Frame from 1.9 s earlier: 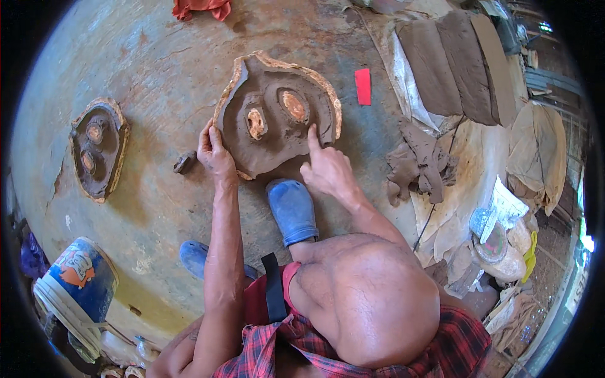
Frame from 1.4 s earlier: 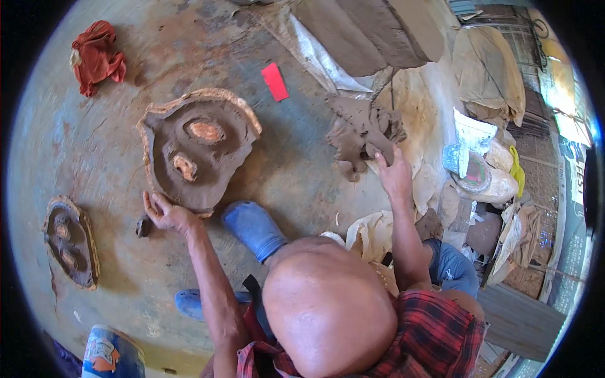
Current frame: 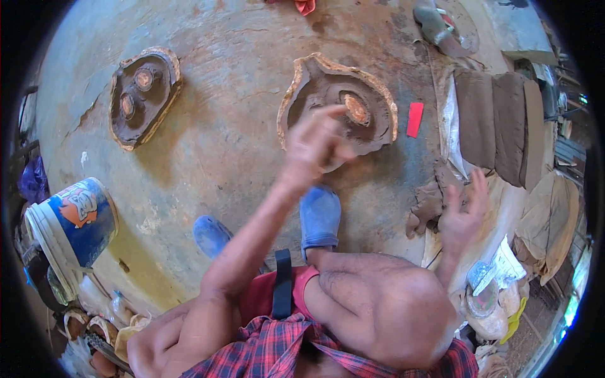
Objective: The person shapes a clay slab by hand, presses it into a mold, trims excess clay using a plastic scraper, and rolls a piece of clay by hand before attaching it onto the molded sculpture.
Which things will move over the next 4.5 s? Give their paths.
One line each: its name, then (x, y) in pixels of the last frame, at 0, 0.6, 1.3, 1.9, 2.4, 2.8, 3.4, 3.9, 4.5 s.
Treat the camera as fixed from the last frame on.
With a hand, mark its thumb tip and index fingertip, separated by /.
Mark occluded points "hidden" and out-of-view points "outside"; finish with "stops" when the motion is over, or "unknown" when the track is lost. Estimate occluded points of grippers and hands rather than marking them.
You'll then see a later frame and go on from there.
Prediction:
small clay coil: (466, 197) (442, 174) (403, 143) (376, 130) (346, 117) (348, 126) (320, 113) (312, 148) (307, 143)
right hand: (444, 195)/(471, 172) (418, 162)/(399, 91) (445, 138)/(408, 80) (401, 121)/(402, 79) (361, 103)/(395, 73) (374, 102)/(400, 74) (350, 132)/(348, 117) (333, 154)/(336, 145) (333, 150)/(337, 95)

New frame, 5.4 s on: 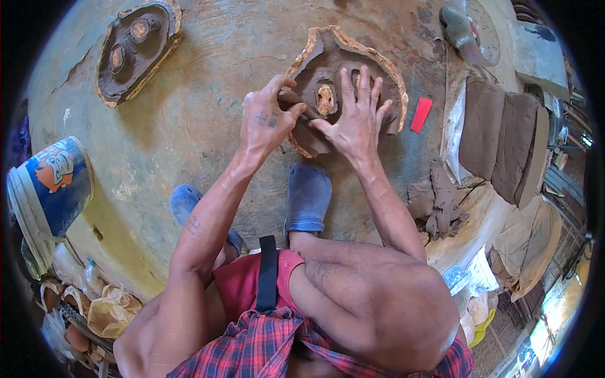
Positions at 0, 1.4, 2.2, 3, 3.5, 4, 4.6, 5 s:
small clay coil: (302, 107) (302, 88) (306, 83) (309, 82) (314, 78) (314, 75) (320, 76) (323, 81)
left hand: (301, 105)/(293, 86) (292, 90)/(274, 47) (343, 131)/(293, 102) (337, 127)/(293, 94) (333, 123)/(297, 83) (332, 119)/(302, 78) (328, 113)/(313, 65) (329, 113)/(323, 67)
right hand: (314, 123)/(342, 71) (309, 88)/(320, 40) (305, 69)/(297, 43) (319, 64)/(322, 48) (321, 63)/(323, 45) (325, 68)/(330, 59) (331, 74)/(342, 69) (335, 78)/(338, 75)

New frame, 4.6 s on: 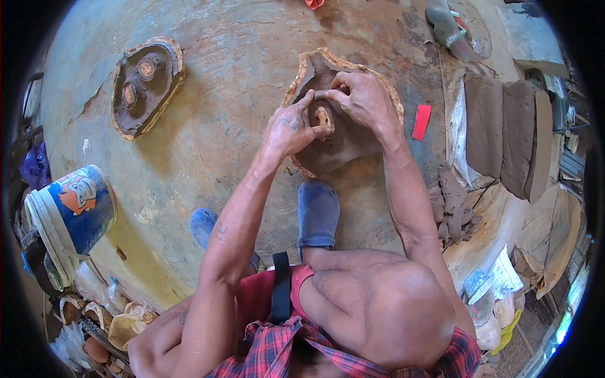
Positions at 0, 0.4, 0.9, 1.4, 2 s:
small clay coil: (317, 96) (320, 100) (326, 101) (331, 107) (335, 110)
left hand: (328, 131)/(309, 86) (329, 131)/(319, 86) (325, 133)/(327, 89) (320, 136)/(331, 100) (319, 135)/(335, 101)
right hand: (325, 94)/(336, 87) (330, 97)/(334, 92) (334, 104)/(337, 101) (339, 116)/(339, 104) (340, 119)/(342, 105)

